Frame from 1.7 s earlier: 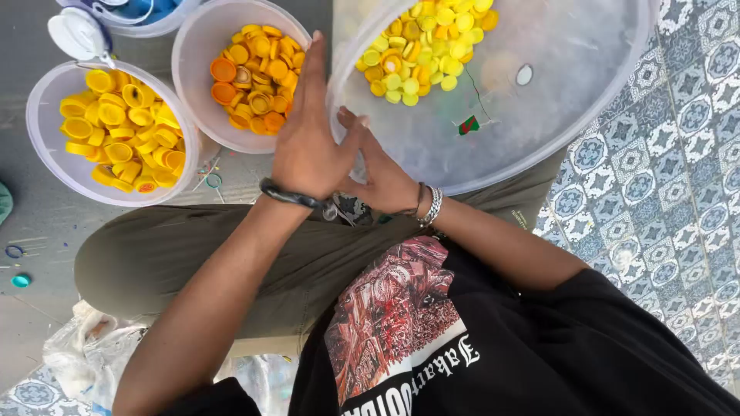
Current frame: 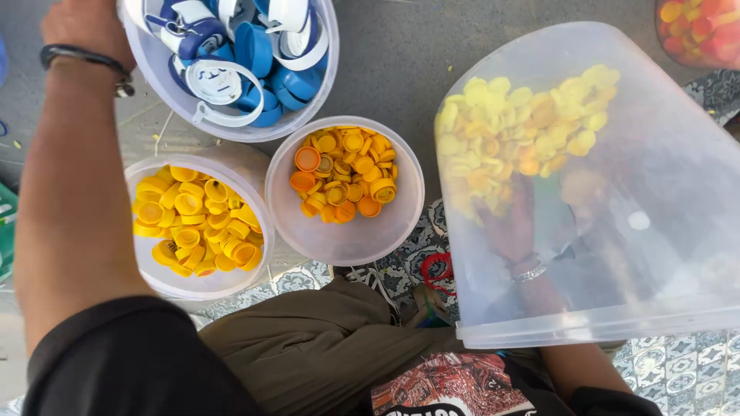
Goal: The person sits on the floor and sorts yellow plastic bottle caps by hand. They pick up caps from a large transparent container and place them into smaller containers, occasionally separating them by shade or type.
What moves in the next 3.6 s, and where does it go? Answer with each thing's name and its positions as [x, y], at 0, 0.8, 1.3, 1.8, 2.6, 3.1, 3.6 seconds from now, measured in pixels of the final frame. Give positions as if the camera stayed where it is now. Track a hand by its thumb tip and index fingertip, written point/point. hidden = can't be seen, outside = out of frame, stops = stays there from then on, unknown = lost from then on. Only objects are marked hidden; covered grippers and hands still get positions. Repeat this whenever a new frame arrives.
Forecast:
large transparent plastic container: [584, 191] [577, 253] [601, 252] [600, 245] [567, 217] [595, 253] [564, 241]
left hand: [105, 17]/[75, 2] [462, 233]/[483, 187] [453, 230]/[490, 184] [462, 227]/[496, 187] [467, 221]/[471, 195] [452, 229]/[484, 188] [445, 221]/[464, 176]
right hand: [476, 203]/[515, 173] [473, 185]/[488, 167] [483, 133]/[501, 125] [485, 125]/[504, 116] [380, 307]/[394, 276] [506, 132]/[515, 133] [488, 136]/[487, 135]

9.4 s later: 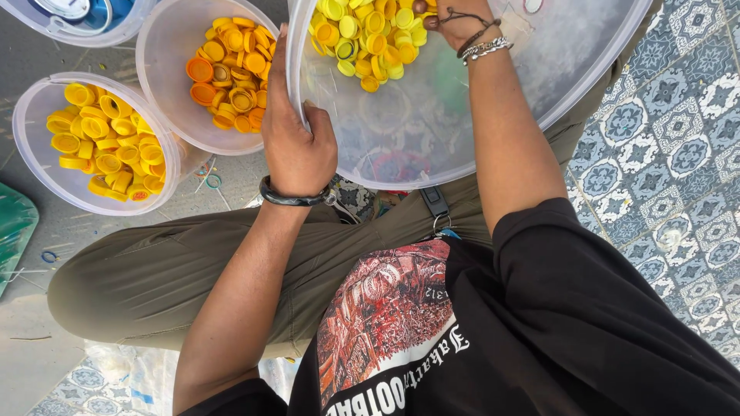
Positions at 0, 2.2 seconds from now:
large transparent plastic container: [462, 79] [355, 72]
left hand: [303, 111]/[281, 46] [314, 112]/[257, 47]
right hand: [426, 4]/[419, 5] outside

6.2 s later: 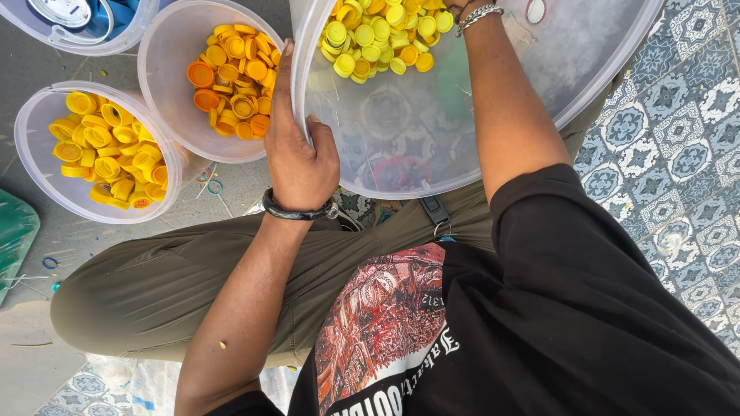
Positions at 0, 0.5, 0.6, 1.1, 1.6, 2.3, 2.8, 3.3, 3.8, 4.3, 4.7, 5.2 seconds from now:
large transparent plastic container: [465, 83] [458, 80] [462, 76] [382, 43] [371, 41] [444, 76] [459, 73] [386, 58] [353, 68] [338, 31] [329, 35] [324, 45]
small handful of yellow bottle caps: hidden hidden [427, 5] [218, 166] hidden hidden hidden hidden hidden hidden hidden hidden
pair of yellow bottle caps: hidden hidden hidden hidden hidden hidden [423, 53] [245, 168] hidden hidden hidden hidden
left hand: [307, 128]/[284, 55] [305, 125]/[281, 58] [305, 124]/[279, 57] [335, 120]/[290, 62] [347, 103]/[305, 46] [323, 133]/[287, 75] [331, 126]/[300, 65] [338, 125]/[283, 69] [359, 119]/[303, 60] [382, 98]/[349, 50] [382, 112]/[361, 63] [371, 110]/[342, 59]

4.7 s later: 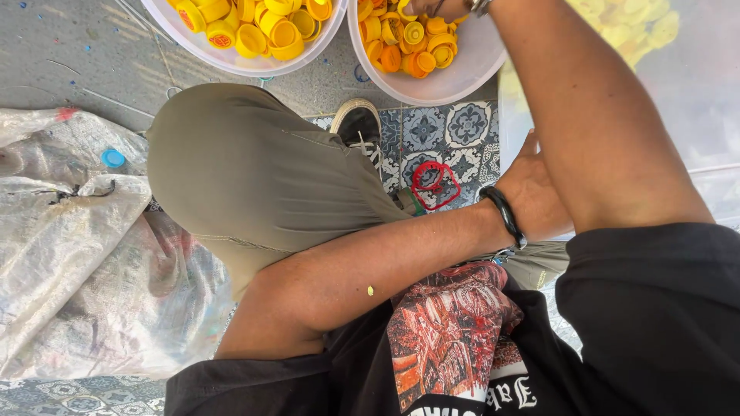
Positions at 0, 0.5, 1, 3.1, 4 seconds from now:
large transparent plastic container: [630, 116] [645, 128] [662, 124] [637, 106] [640, 107]
left hand: [599, 197]/[622, 154] [614, 195]/[650, 152] [632, 205]/[668, 148] [605, 198]/[655, 161] [592, 196]/[644, 168]
right hand: [415, 12]/[423, 14] [409, 6]/[418, 4] [412, 0]/outside [437, 8]/outside [409, 25]/[417, 17]

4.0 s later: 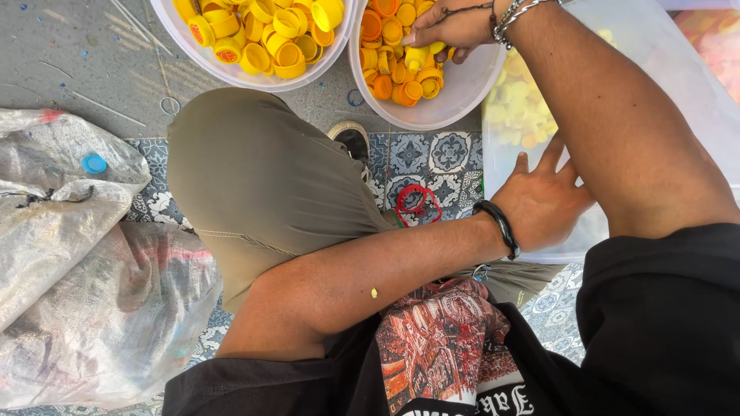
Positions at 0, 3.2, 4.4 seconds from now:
large transparent plastic container: [607, 129] [612, 250] [631, 246]
left hand: [566, 207]/[610, 183] [531, 196]/[588, 155] [526, 193]/[594, 157]
right hand: [408, 41]/[414, 36] [560, 143]/[551, 139] [605, 185]/[606, 177]

